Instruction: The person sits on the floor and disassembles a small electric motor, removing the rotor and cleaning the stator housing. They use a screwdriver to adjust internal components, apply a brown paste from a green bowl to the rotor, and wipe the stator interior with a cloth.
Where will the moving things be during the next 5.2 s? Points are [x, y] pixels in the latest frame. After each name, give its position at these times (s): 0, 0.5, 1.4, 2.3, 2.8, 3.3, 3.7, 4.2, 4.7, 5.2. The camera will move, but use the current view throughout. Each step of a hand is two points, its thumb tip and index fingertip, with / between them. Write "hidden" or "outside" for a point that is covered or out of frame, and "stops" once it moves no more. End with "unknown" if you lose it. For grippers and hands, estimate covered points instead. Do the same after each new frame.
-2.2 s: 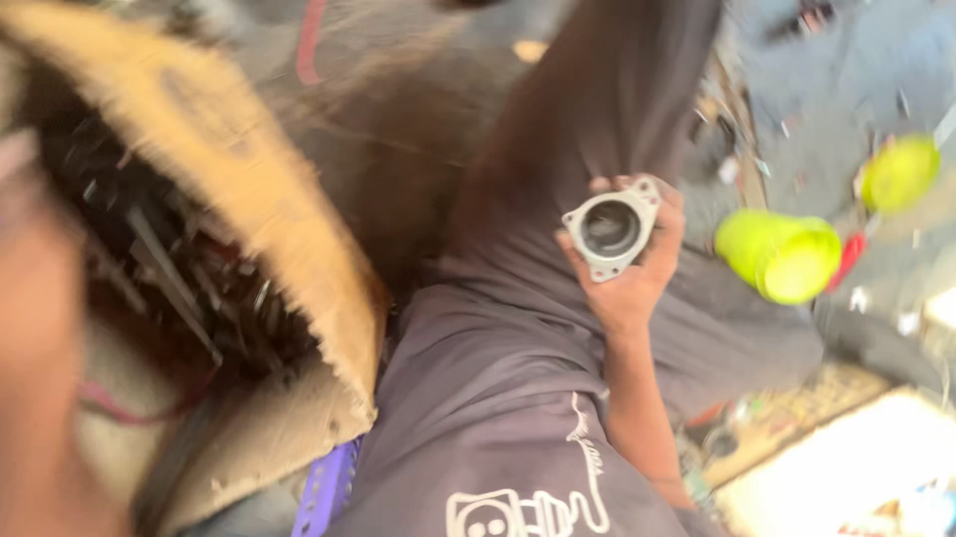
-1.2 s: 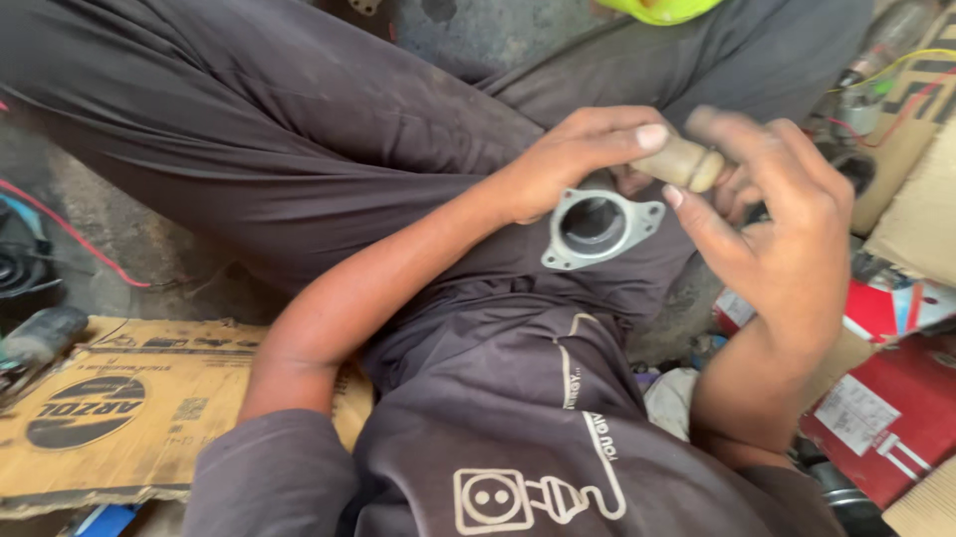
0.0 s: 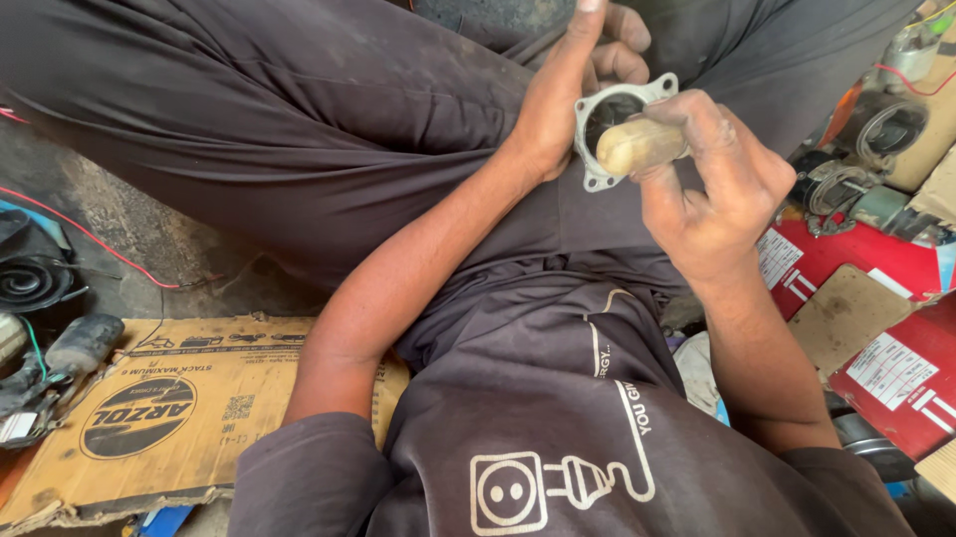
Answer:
silver metal stator housing: [615, 125] [614, 121] [613, 105] [616, 104] [620, 146] [629, 143] stops
screwdriver with beige handle: [639, 145] [620, 145] [616, 148] [609, 159] [653, 224] [632, 214] [631, 209] [627, 215] stops
left hand: [580, 1]/[635, 43] [583, 6]/[634, 48] [586, 7]/[635, 42] [579, 7]/[632, 29] [570, 6]/[640, 5] [587, 13]/[652, 10] [595, 14]/[655, 10] [594, 21]/[656, 12] stops
right hand: [644, 134]/[667, 112] [628, 131]/[645, 100] [653, 141]/[638, 111] [641, 136]/[618, 113] [641, 189]/[660, 186] [644, 181]/[635, 174] [651, 183]/[639, 169] [648, 195]/[634, 175] [645, 189]/[631, 176] [646, 185]/[634, 173]

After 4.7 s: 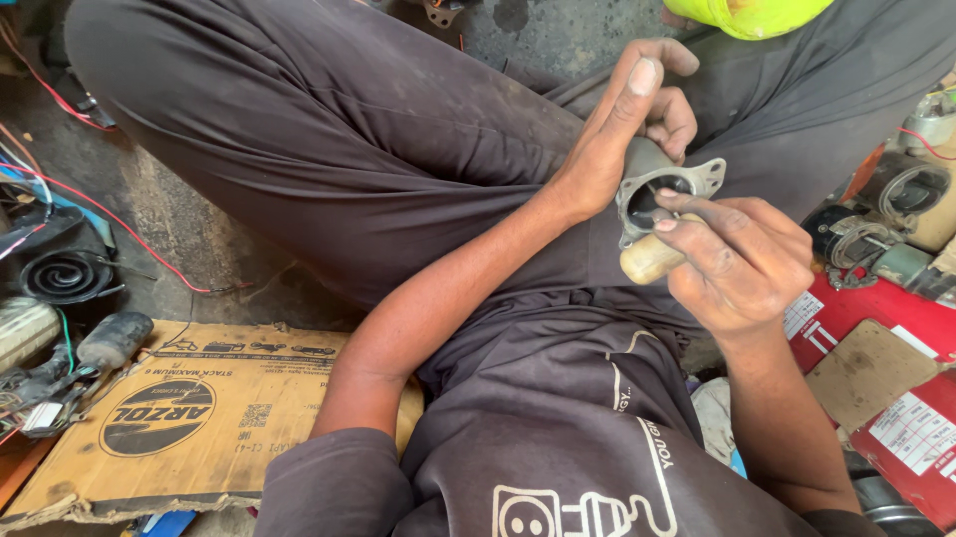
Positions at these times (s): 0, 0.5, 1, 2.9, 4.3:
silver metal stator housing: [657, 189] [659, 190] [644, 180] [652, 180] [662, 150]
screwdriver with beige handle: [656, 252] [652, 253] [632, 249] hidden hidden
left hand: [637, 69]/[690, 68] [639, 71]/[690, 68] [627, 66]/[672, 64] outside/[742, 2] [638, 40]/[655, 3]
right hand: [675, 229]/[663, 216] [676, 225]/[666, 213] [658, 230]/[651, 214] outside [665, 219]/[670, 169]

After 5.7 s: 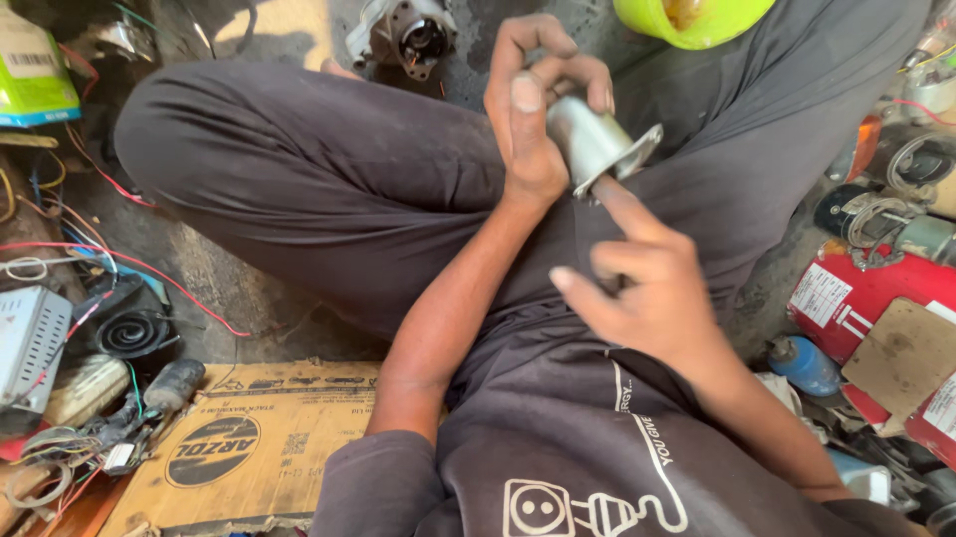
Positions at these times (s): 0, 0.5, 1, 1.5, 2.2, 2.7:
silver metal stator housing: [597, 145] [580, 142] [585, 144] [530, 124] outside outside
left hand: [526, 91]/[568, 43] [463, 77]/[551, 29] [525, 103]/[559, 58] [428, 26]/[506, 11] outside outside
right hand: [568, 280]/[625, 290] [557, 291]/[582, 273] [557, 300]/[560, 293] [846, 167]/[856, 154] [753, 137]/[848, 97] [743, 150]/[784, 132]

